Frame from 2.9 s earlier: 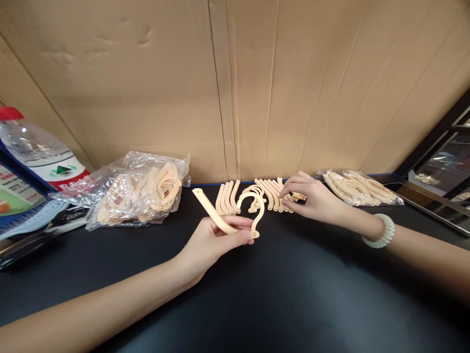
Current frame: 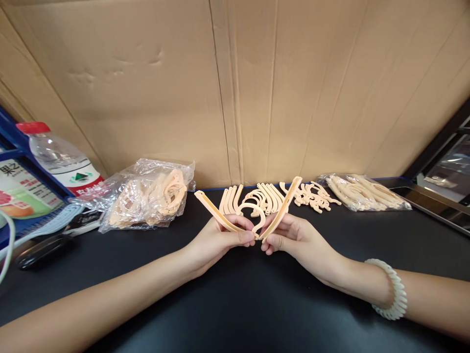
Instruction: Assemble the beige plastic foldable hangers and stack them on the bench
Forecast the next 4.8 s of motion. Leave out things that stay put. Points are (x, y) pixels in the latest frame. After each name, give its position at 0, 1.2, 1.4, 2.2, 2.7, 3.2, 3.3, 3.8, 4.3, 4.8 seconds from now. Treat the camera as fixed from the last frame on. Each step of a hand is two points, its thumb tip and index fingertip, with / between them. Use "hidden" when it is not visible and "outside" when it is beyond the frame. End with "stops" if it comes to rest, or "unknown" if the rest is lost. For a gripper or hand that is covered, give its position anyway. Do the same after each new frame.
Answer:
beige hanger arm: (222, 219) (222, 227) (223, 228) (217, 221) (225, 239) (231, 253) (231, 256) (232, 242) (234, 239) (234, 234)
beige hanger hook: (255, 211) (258, 227) (258, 220) (252, 204) (263, 207) (264, 223) (263, 225) (264, 219) (264, 217) (262, 213)
beige hanger arm: (283, 211) (285, 215) (285, 218) (287, 221) (295, 236) (296, 247) (296, 249) (295, 239) (295, 235) (293, 230)
left hand: (258, 239)/(255, 234) (264, 245)/(262, 241) (263, 244)/(259, 241) (253, 227)/(248, 224) (226, 239)/(222, 235) (224, 253)/(227, 254) (224, 255)/(226, 256) (224, 241)/(231, 241) (216, 238)/(227, 232) (212, 232)/(216, 235)
right hand: (264, 236)/(263, 228) (262, 241)/(262, 238) (262, 243)/(263, 240) (269, 229)/(275, 225) (309, 235)/(313, 228) (312, 244)/(316, 244) (314, 245)/(317, 247) (313, 235)/(313, 239) (316, 235)/(309, 229) (316, 228)/(312, 228)

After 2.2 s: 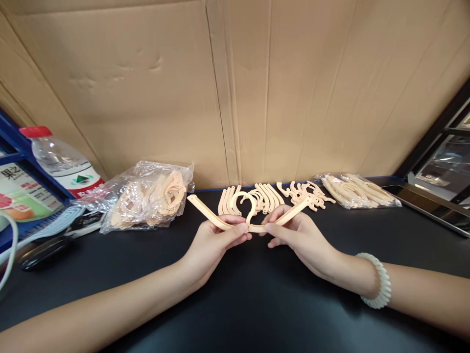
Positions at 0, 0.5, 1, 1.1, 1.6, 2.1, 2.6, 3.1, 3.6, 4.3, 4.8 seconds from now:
beige hanger arm: (216, 220) (224, 237) (230, 251) (230, 255) (232, 242) (233, 239) (233, 235) stops
beige hanger hook: (249, 203) (259, 205) (260, 221) (260, 223) (261, 218) (261, 216) stops
beige hanger arm: (283, 219) (290, 233) (292, 244) (292, 246) (291, 236) (291, 232) (289, 228) stops
left hand: (250, 225)/(246, 223) (224, 237)/(221, 233) (223, 250)/(226, 252) (223, 252)/(225, 254) (223, 239)/(230, 239) (216, 236)/(226, 231) (211, 231)/(215, 234) (204, 230)/(213, 225) (205, 226)/(211, 224) (209, 219)/(213, 213) (225, 206)/(226, 205)
right hand: (265, 226)/(272, 223) (304, 232)/(308, 226) (307, 241)/(311, 241) (309, 242)/(312, 243) (308, 232)/(309, 236) (311, 232)/(304, 227) (311, 225)/(307, 226) (313, 225)/(304, 219) (315, 222)/(305, 220) (315, 215)/(303, 214) (264, 203)/(259, 205)

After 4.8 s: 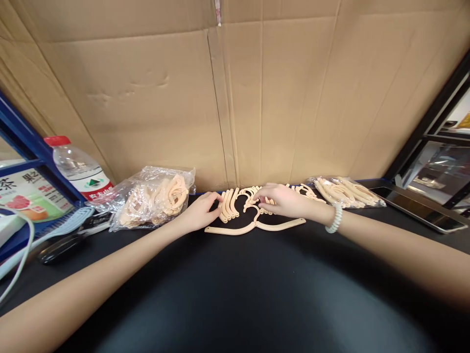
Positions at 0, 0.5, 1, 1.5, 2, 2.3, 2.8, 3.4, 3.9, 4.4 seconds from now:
beige hanger arm: (221, 207) (217, 207) (215, 199) (231, 220) (233, 241) (234, 242) (236, 251) (239, 256) (240, 256) (239, 249)
beige hanger hook: (246, 194) (242, 194) (244, 182) (263, 190) (266, 217) (268, 215) (263, 218) (266, 219) stops
left hand: (224, 206)/(225, 206) (218, 203)/(221, 207) (208, 205)/(216, 203) (237, 220)/(237, 213) (246, 247)/(241, 248) (245, 246)/(240, 246) (246, 254)/(245, 253) (249, 258)/(246, 258) (248, 260)/(247, 259) (249, 256)/(251, 254)
right hand: (260, 204)/(255, 205) (245, 206)/(244, 209) (256, 170)/(253, 173) (282, 205)/(280, 201) (276, 239)/(275, 236) (276, 236)/(273, 237) (274, 240)/(274, 243) (272, 242)/(275, 247) stops

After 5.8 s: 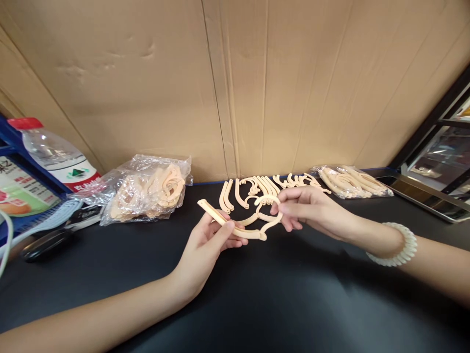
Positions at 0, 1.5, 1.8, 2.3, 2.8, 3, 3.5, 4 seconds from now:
beige hanger arm: (229, 227) (223, 228) (222, 227) (222, 231) (221, 231) (223, 232) (222, 237) (220, 231)
beige hanger hook: (272, 207) (242, 217) (242, 216) (244, 219) (252, 223) (253, 227) (250, 243) (249, 225)
beige hanger arm: (277, 187) (278, 182) (286, 169) (266, 202) (278, 207) (281, 211) (280, 216) (283, 217)
left hand: (239, 221)/(232, 222) (257, 235)/(252, 241) (256, 235)/(252, 240) (257, 237)/(254, 242) (258, 245)/(255, 245) (260, 246)/(257, 247) (261, 252)/(261, 253) (260, 241)/(255, 244)
right hand: (276, 200)/(272, 216) (283, 192)/(282, 198) (304, 165)/(297, 165) (283, 216)/(280, 218) (272, 235)/(268, 227) (267, 239)/(262, 230) (265, 246)/(261, 240) (262, 246)/(259, 240)

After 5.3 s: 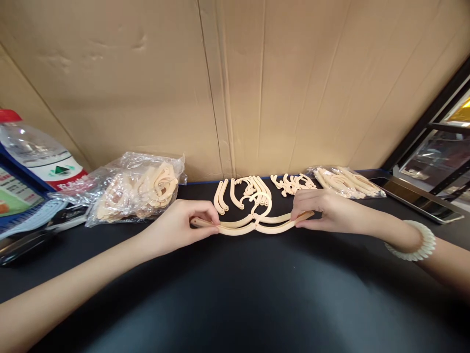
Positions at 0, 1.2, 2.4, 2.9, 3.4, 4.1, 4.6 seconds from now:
beige hanger hook: (261, 201) (253, 204) stops
left hand: (221, 230)/(218, 229) (216, 225)/(222, 224) (206, 207)/(211, 208) (209, 211)/(215, 213) (211, 210)/(216, 210) (209, 208)/(214, 208) (206, 206)/(216, 204)
right hand: (297, 225)/(295, 227) (296, 216)/(290, 214) (300, 203)/(291, 206) (294, 207)/(289, 211) stops

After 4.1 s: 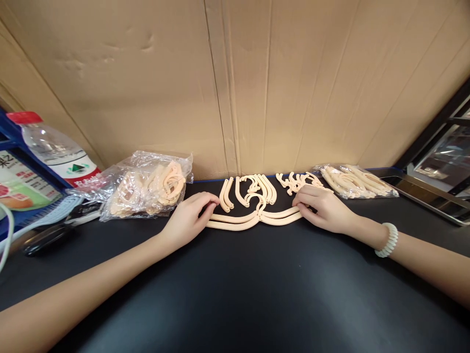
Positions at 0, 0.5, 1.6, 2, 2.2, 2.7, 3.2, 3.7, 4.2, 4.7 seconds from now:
beige hanger arm: (222, 195) (222, 195) (217, 196) (215, 191) (219, 182) (232, 228) (229, 231) (224, 232) (225, 236) (224, 242)
beige hanger hook: (247, 178) (247, 178) (245, 179) (241, 172) (257, 167) (282, 190) (267, 205) (274, 214) (292, 214) (287, 219)
left hand: (215, 205)/(220, 206) (212, 203)/(222, 202) (219, 190)/(222, 183) (212, 190)/(221, 179) (222, 182)/(223, 168) (240, 221)/(240, 227) (252, 241)/(245, 239) (253, 240)/(244, 241) (255, 247)/(246, 246) (257, 249)/(249, 251)
right hand: (300, 205)/(296, 211) (300, 205)/(295, 210) (252, 190)/(245, 189) (251, 175)/(246, 178) (259, 160)/(257, 164) (295, 180)/(285, 188) (284, 214)/(292, 221) (284, 218)/(284, 222) (280, 236)/(278, 231) (273, 242)/(274, 240)

